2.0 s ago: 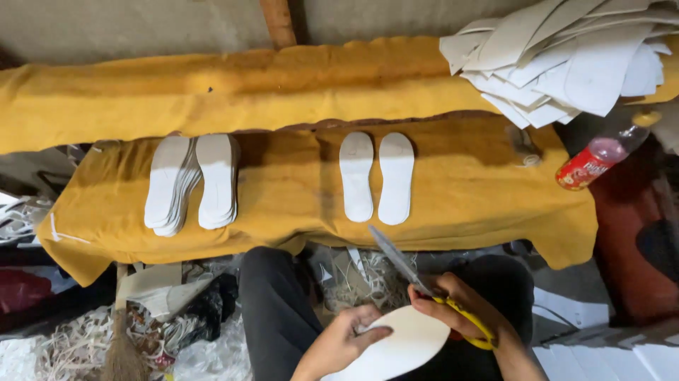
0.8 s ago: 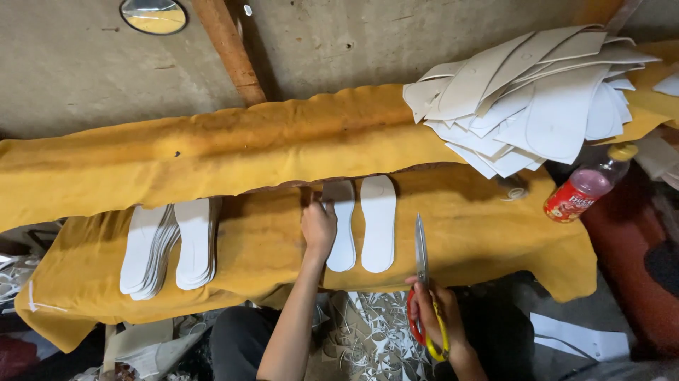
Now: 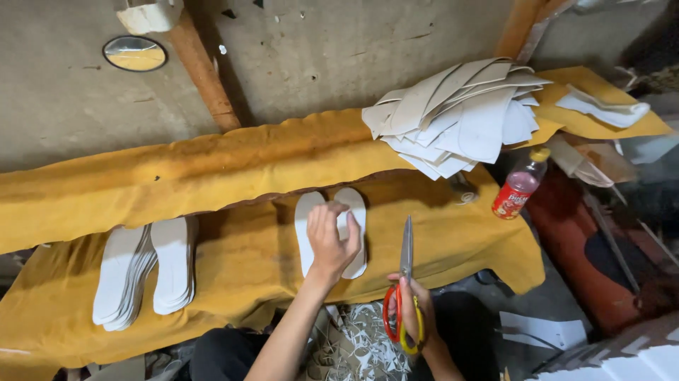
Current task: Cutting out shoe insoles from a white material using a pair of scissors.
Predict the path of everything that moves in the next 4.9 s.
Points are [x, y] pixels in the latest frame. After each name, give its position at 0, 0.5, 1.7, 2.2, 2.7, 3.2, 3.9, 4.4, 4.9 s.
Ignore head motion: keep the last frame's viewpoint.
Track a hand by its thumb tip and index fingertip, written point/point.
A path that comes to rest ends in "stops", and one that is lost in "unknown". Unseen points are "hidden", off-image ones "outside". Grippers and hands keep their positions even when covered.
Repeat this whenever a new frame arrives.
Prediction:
scissors with red and yellow handles: [406, 286] [415, 288] [414, 350] outside outside outside outside stops
white insole sheet: [418, 98] [419, 91] [383, 308] outside outside outside outside outside outside
left hand: [347, 213]/[347, 211] [430, 109]/[394, 105] [329, 372]/[325, 360] outside outside outside outside outside outside
right hand: [402, 280]/[386, 281] [411, 281]/[393, 282] [423, 320]/[389, 305] outside outside outside outside outside outside

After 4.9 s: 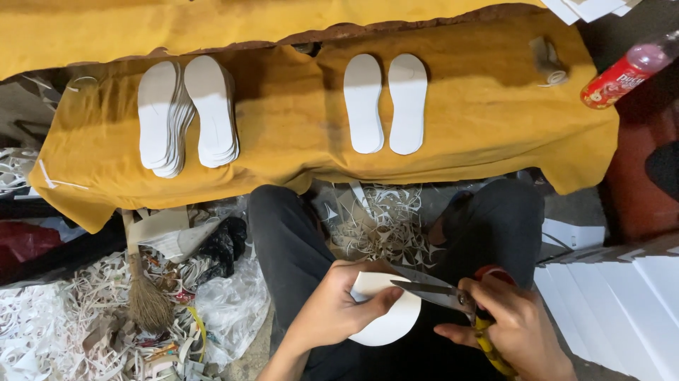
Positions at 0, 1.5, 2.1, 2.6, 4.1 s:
scissors with red and yellow handles: [462, 301] [434, 279] [423, 296] [416, 300] [434, 308]
white insole sheet: [386, 309] [349, 235] [338, 251] [334, 258] [327, 232]
left hand: [400, 287]/[399, 292] [401, 260]/[397, 300] [399, 259]/[389, 263] [392, 263]/[385, 279] [398, 269]/[385, 256]
right hand: [436, 327]/[463, 296] [405, 283]/[406, 302] [405, 316]/[395, 285] [401, 315]/[390, 283] [412, 328]/[424, 313]

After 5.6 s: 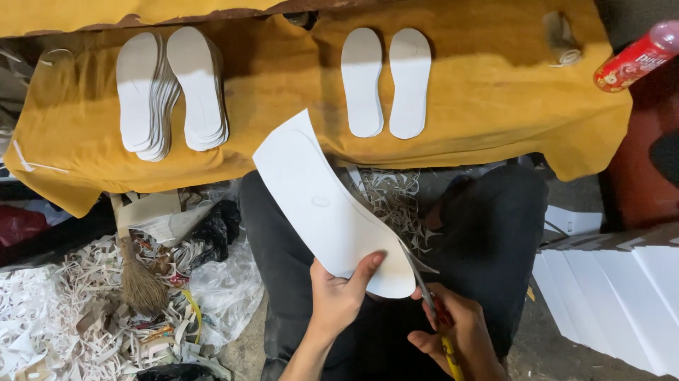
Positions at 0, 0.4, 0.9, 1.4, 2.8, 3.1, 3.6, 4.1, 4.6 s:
scissors with red and yellow handles: [430, 302] [431, 299] [430, 304] [432, 302] [424, 310] [418, 310] [421, 318] [425, 316] [424, 304]
white insole sheet: [331, 212] [333, 209] [349, 214] [354, 220] [365, 232] [366, 240] [374, 250] [384, 257] [385, 264]
left hand: [379, 257]/[378, 250] [378, 257]/[377, 246] [377, 251]/[379, 253] [376, 253]/[381, 251] [377, 258]/[373, 280] [372, 261]/[374, 276] [386, 270]/[384, 293] [371, 245]/[384, 242] [386, 242]/[375, 272]
right hand: [410, 332]/[415, 301] [408, 324]/[425, 309] [408, 337]/[414, 298] [408, 329]/[425, 305] [399, 342]/[411, 318] [389, 343]/[398, 306] [398, 336]/[398, 310] [428, 304]/[413, 321] [421, 314]/[414, 320]

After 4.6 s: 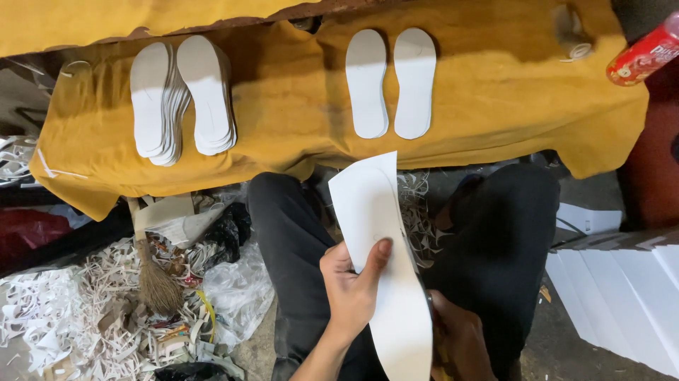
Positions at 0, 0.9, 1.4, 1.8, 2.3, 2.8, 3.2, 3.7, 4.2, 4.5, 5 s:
scissors with red and yellow handles: [430, 305] [430, 302] [421, 301] [426, 298] [423, 296] [427, 294] [426, 292] [431, 293] [434, 300] [436, 300] [448, 303]
white insole sheet: [386, 265] [391, 270] [384, 275] [394, 283] [393, 283] [395, 290] [396, 298] [392, 299] [384, 306] [381, 309] [368, 311]
left hand: [386, 243]/[377, 273] [392, 249]/[385, 276] [381, 227]/[377, 248] [388, 241]/[375, 273] [386, 242]/[378, 270] [391, 249]/[383, 271] [394, 245]/[383, 276] [388, 243]/[387, 267] [392, 254]/[394, 270] [395, 257]/[369, 286] [395, 268]/[361, 292]
right hand: [426, 315]/[420, 321] [429, 316]/[430, 325] [421, 318]/[411, 326] [421, 315]/[414, 317] [419, 315]/[416, 321] [426, 318]/[422, 321] [424, 309]/[417, 305] [435, 315]/[421, 301] [415, 323]/[430, 298] [415, 326]/[430, 296] [426, 329]/[446, 294]

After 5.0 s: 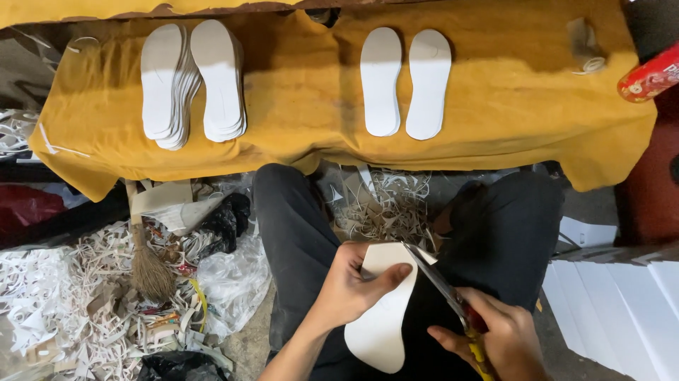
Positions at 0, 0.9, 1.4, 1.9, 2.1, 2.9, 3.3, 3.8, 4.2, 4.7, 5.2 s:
scissors with red and yellow handles: [454, 305] [466, 306] [465, 306] [463, 306] [465, 306] [432, 306] [439, 304] [449, 309] [450, 309] [452, 306] [462, 308]
white insole sheet: [382, 307] [361, 316] [362, 323] [359, 306] [370, 302] [334, 280] [333, 269] [333, 264] [341, 254] [339, 249] [349, 243]
left hand: [411, 265]/[376, 287] [408, 282]/[366, 295] [415, 291]/[406, 303] [390, 299]/[387, 307] [364, 315]/[391, 307] [400, 258]/[406, 280] [398, 259]/[405, 272] [408, 264]/[410, 284] [407, 262]/[414, 284] [410, 269]/[412, 281] [412, 277]/[414, 276]
right hand: [430, 330]/[452, 296] [450, 339]/[475, 307] [447, 342]/[471, 303] [447, 342]/[472, 308] [450, 342]/[470, 311] [404, 332]/[418, 301] [414, 332]/[434, 308] [418, 341]/[439, 302] [424, 339]/[445, 302] [428, 338]/[452, 303] [437, 341]/[457, 298]

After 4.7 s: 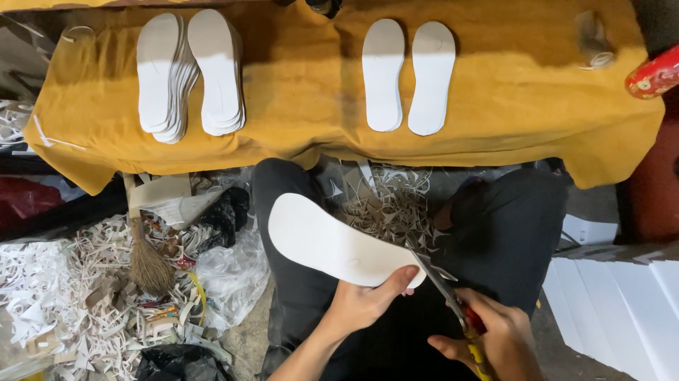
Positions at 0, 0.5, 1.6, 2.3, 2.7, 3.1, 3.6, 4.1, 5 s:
scissors with red and yellow handles: [454, 305] [464, 306] [473, 195] [471, 195] [472, 196] [469, 193] [465, 192] [456, 188] [493, 215]
white insole sheet: [342, 247] [351, 241] [449, 64] [437, 69] [438, 77] stops
white insole sheet: hidden hidden outside outside outside outside outside outside [400, 234]
left hand: [414, 268]/[416, 280] [416, 276]/[418, 275] [451, 100]/[417, 86] [432, 101]/[413, 82] [459, 65]/[426, 26] [465, 53]/[424, 15] [473, 63]/[425, 21] outside [368, 246]/[384, 221]
right hand: [430, 336]/[454, 301] [439, 339]/[459, 296] [459, 193]/[449, 197] [461, 190]/[445, 195] [464, 188]/[446, 196] [460, 186]/[444, 194] [454, 188]/[440, 194] [452, 182]/[429, 193] [483, 214]/[451, 209]

